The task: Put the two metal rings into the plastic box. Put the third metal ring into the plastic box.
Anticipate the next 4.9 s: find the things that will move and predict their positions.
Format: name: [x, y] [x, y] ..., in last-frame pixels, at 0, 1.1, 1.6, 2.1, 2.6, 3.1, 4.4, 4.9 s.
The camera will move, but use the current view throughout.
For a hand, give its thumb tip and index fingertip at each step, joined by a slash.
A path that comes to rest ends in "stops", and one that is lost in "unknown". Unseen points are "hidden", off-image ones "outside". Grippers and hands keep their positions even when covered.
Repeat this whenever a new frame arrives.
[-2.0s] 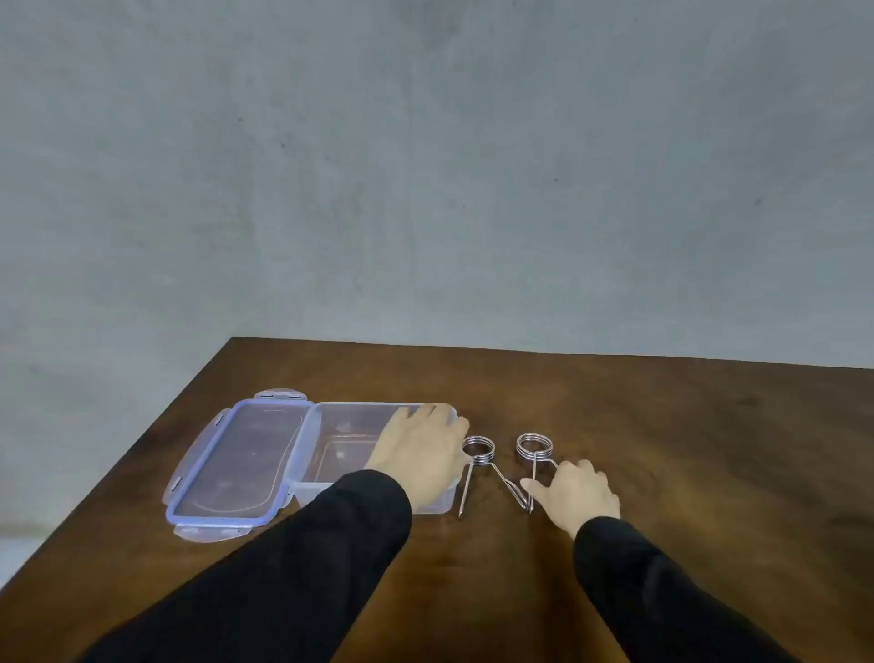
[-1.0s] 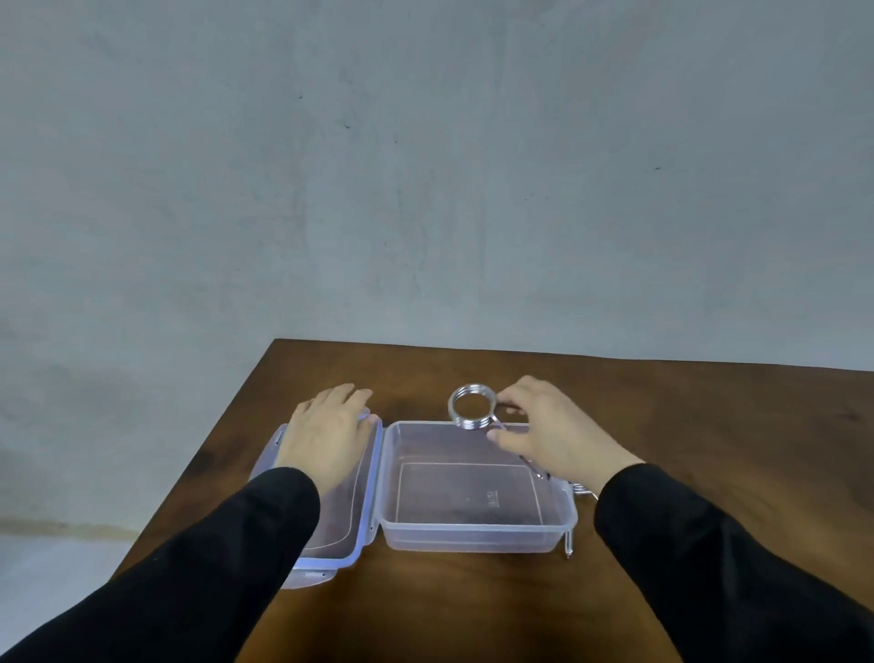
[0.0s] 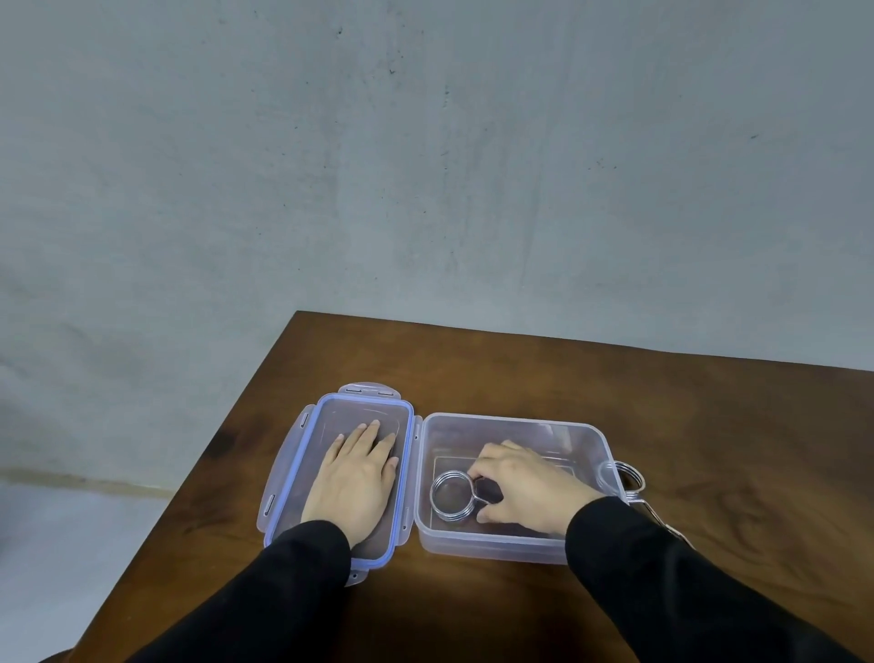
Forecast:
metal spring ring clip: [630, 495] [629, 496] [642, 491] [658, 423] [479, 474] [467, 489] stops
right hand: [472, 510]/[465, 476] [604, 525]/[654, 508] [638, 517]/[666, 507] [646, 435]/[661, 429] [477, 489]/[482, 454] [464, 502]/[462, 466] [461, 513]/[463, 456] [465, 505]/[460, 459]

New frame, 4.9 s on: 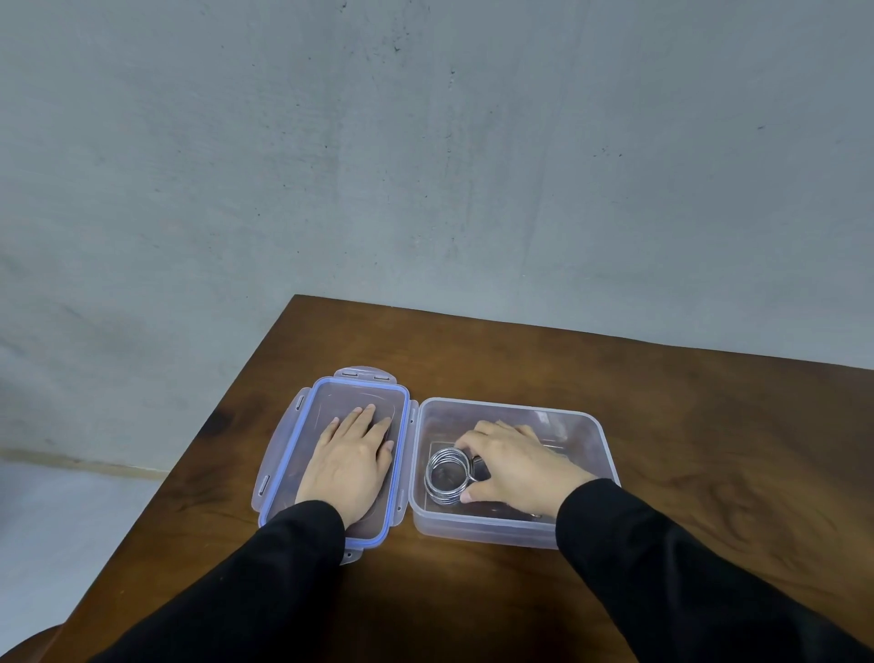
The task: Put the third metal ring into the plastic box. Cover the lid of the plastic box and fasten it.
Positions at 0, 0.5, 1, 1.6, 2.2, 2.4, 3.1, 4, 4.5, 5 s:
clear plastic lid with blue rim: [339, 461] [339, 461] [339, 461] [339, 461] [335, 459] [318, 435] [522, 394] [517, 464] stops
left hand: [388, 436]/[387, 412] [388, 437]/[387, 413] [391, 437]/[390, 413] [389, 464]/[384, 451] [330, 538]/[346, 531] [281, 482]/[302, 457] [386, 341]/[393, 358] [415, 417]/[403, 458] [426, 444]/[405, 408] [428, 449]/[417, 420]
right hand: [460, 488]/[456, 443] [448, 491]/[447, 453] [450, 503]/[452, 456] [479, 431]/[472, 432] [454, 465]/[442, 461] [457, 453]/[444, 433] [660, 400]/[640, 432] [623, 460]/[620, 484] [611, 464]/[621, 439] [606, 466]/[589, 444]

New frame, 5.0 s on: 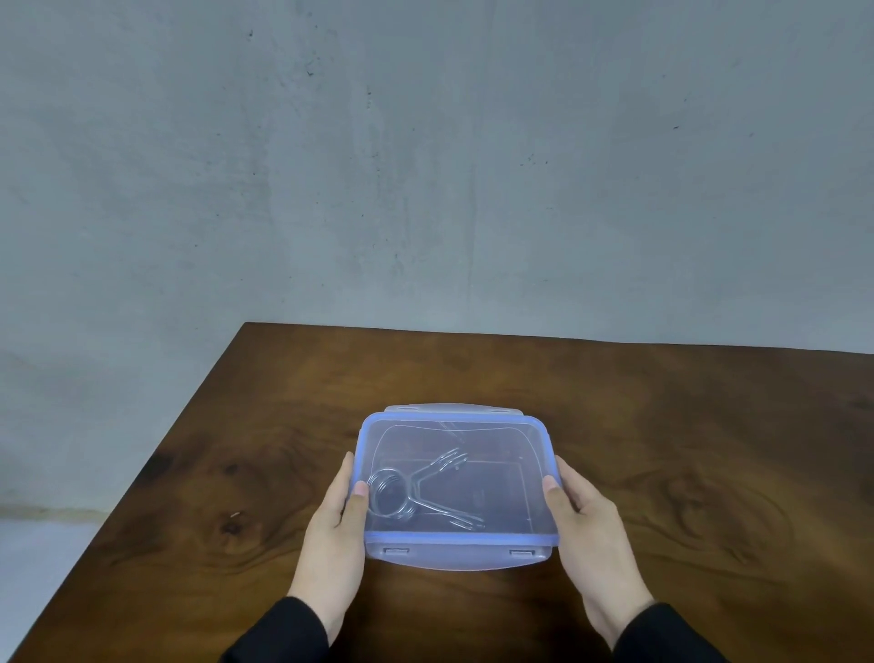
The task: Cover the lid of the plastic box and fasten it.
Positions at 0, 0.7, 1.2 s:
left hand: [363, 478]/[356, 447] [435, 564]/[435, 482] [433, 549]/[428, 484]
right hand: [546, 477]/[527, 456] [476, 439]/[476, 405] [470, 458]/[468, 411]

